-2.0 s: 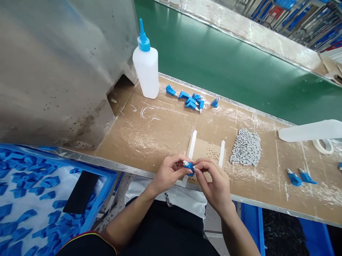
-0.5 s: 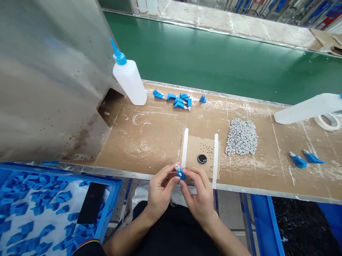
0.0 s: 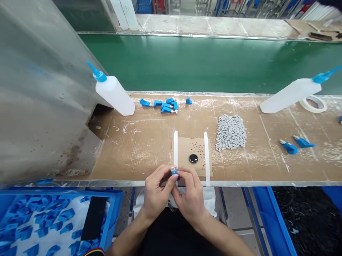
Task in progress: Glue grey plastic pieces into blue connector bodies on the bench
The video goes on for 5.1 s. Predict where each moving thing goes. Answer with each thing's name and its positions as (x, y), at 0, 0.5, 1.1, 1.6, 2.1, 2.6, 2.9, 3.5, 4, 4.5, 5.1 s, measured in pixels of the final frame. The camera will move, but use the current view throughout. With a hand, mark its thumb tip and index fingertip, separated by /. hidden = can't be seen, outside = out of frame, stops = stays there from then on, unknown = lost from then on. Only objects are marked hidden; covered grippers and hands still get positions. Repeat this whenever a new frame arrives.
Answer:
blue connector body: (174, 171) (286, 157) (296, 156) stops
blue connector body: (166, 110) (175, 108) (163, 144) (161, 160) (155, 160) (150, 161) (148, 163) (146, 163) stops
small grey plastic piece: hidden hidden hidden hidden hidden (209, 160) (208, 159) (196, 161) (194, 161) (195, 161) (193, 152)
left hand: (176, 174)/(179, 171) (173, 115)/(178, 113) (165, 145)/(166, 143) (166, 161)/(166, 161) (164, 161)/(163, 160) stops
right hand: (176, 178)/(174, 174) (282, 154)/(285, 157) (227, 153)/(228, 161) (221, 151)/(216, 153) (219, 153)/(221, 158) (209, 160)/(209, 165) (209, 157)/(212, 163) (196, 159)/(199, 164) (196, 160)/(198, 165) (196, 160)/(199, 164) (195, 151)/(198, 156)

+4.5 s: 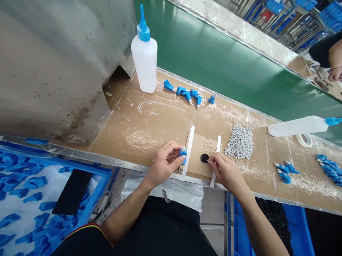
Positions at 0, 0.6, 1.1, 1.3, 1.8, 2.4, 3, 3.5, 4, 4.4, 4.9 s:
blue connector body: (183, 155) (183, 155) (183, 155) (184, 155) (185, 158) (184, 159) (189, 167) (219, 167) (282, 175) (288, 179) (288, 179)
blue connector body: (181, 90) (181, 90) (181, 90) (181, 90) (181, 90) (181, 90) (181, 90) (181, 90) (183, 91) (179, 90) (167, 106)
small grey plastic piece: (207, 161) (207, 152) (208, 149) (213, 148) (190, 157) (188, 158) (193, 171) hidden hidden hidden hidden
left hand: (185, 156)/(185, 154) (185, 156)/(185, 154) (184, 155)/(185, 154) (186, 157)/(186, 154) (189, 159)/(188, 155) (188, 159)/(190, 158) (196, 173)/(196, 160) (229, 169)/(225, 158) (186, 97)/(190, 96) (185, 100)/(188, 98) (173, 111)/(171, 108)
right hand: (210, 160)/(210, 165) (210, 152)/(211, 157) (211, 147)/(212, 152) (213, 149)/(213, 154) (192, 157)/(190, 161) (191, 158)/(189, 162) (193, 174)/(194, 171) (231, 176)/(230, 175) (283, 173)/(281, 170) (240, 162)/(237, 164) (242, 163)/(238, 163)

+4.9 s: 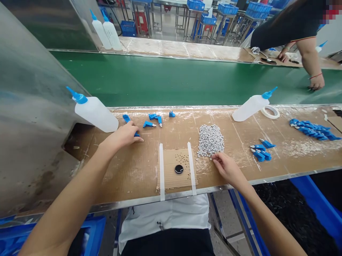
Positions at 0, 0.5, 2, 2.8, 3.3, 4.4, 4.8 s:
blue connector body: (136, 134) (135, 146) (156, 176) (154, 178) stops
small grey plastic piece: hidden (210, 159) (194, 168) (182, 170) (181, 170) (184, 163) (179, 164)
left hand: (139, 138)/(137, 136) (132, 153)/(136, 145) (157, 176)/(152, 172) (155, 178)/(155, 172) (155, 178)/(155, 173) (156, 179)/(157, 173) (156, 180)/(156, 176)
right hand: (214, 159)/(212, 161) (211, 159)/(211, 161) (196, 166)/(197, 172) (183, 167)/(185, 173) (183, 168)/(183, 174) (185, 160)/(187, 166) (180, 163)/(181, 168)

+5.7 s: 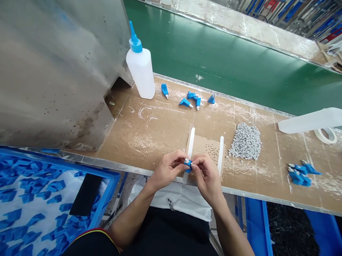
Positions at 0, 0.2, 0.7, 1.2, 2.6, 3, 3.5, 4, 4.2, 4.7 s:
blue connector body: (188, 165) (188, 166) (196, 166) (235, 165) (292, 177) stops
blue connector body: (185, 102) (185, 102) (185, 102) (185, 102) (180, 155) (180, 155) (161, 153) (189, 167) stops
small grey plastic piece: (191, 164) (190, 166) (202, 170) hidden hidden hidden hidden hidden hidden hidden
small grey plastic piece: hidden hidden hidden hidden hidden (246, 162) (229, 165) (224, 164) (223, 164) (209, 163)
left hand: (193, 166)/(190, 164) (193, 166)/(190, 167) (203, 174)/(204, 163) (230, 156)/(234, 144) (190, 155)/(182, 153) (188, 154)/(180, 152) (161, 156)/(158, 150) (192, 166)/(188, 164) (191, 168)/(188, 165) (189, 168)/(189, 164)
right hand: (193, 163)/(191, 169) (193, 164)/(192, 170) (202, 173)/(201, 172) (246, 168)/(243, 168) (249, 162)/(245, 165) (247, 162)/(246, 166) (233, 163)/(231, 169) (225, 164)/(223, 168) (224, 163)/(225, 169) (211, 163)/(211, 167)

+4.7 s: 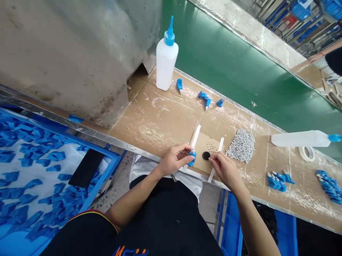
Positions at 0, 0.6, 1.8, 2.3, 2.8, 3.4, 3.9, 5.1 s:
blue connector body: (191, 158) (191, 158) (192, 158) (194, 160) (192, 159) (193, 164) (213, 162) (288, 189)
blue connector body: (207, 103) (207, 103) (207, 103) (207, 103) (207, 103) (207, 103) (207, 103) (181, 126)
small grey plastic piece: (209, 159) (208, 157) (216, 153) (217, 157) (197, 158) (197, 166) hidden hidden
left hand: (195, 158)/(193, 155) (195, 158)/(193, 156) (196, 158)/(193, 156) (197, 161)/(195, 157) (197, 162)/(195, 157) (198, 168)/(197, 165) (222, 167)/(219, 161) (196, 126)/(189, 128)
right hand: (211, 158)/(210, 162) (210, 158)/(210, 161) (217, 153)/(217, 157) (218, 156)/(216, 160) (199, 159)/(197, 162) (199, 165)/(198, 167) (216, 166)/(214, 164) (232, 160)/(225, 157)

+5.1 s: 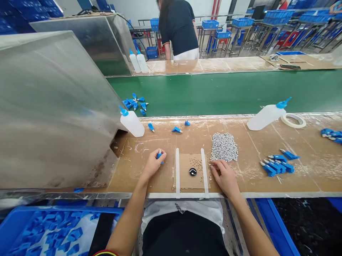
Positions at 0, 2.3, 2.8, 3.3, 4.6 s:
pair of blue connector bodies: hidden (184, 112) (202, 143) stops
bunch of blue connector bodies: hidden (145, 108) (145, 108) (165, 114) (170, 128)
left hand: (167, 153)/(165, 157) (188, 110)/(187, 107) (172, 102)/(170, 101) (166, 110)/(163, 109) (163, 117)/(160, 115)

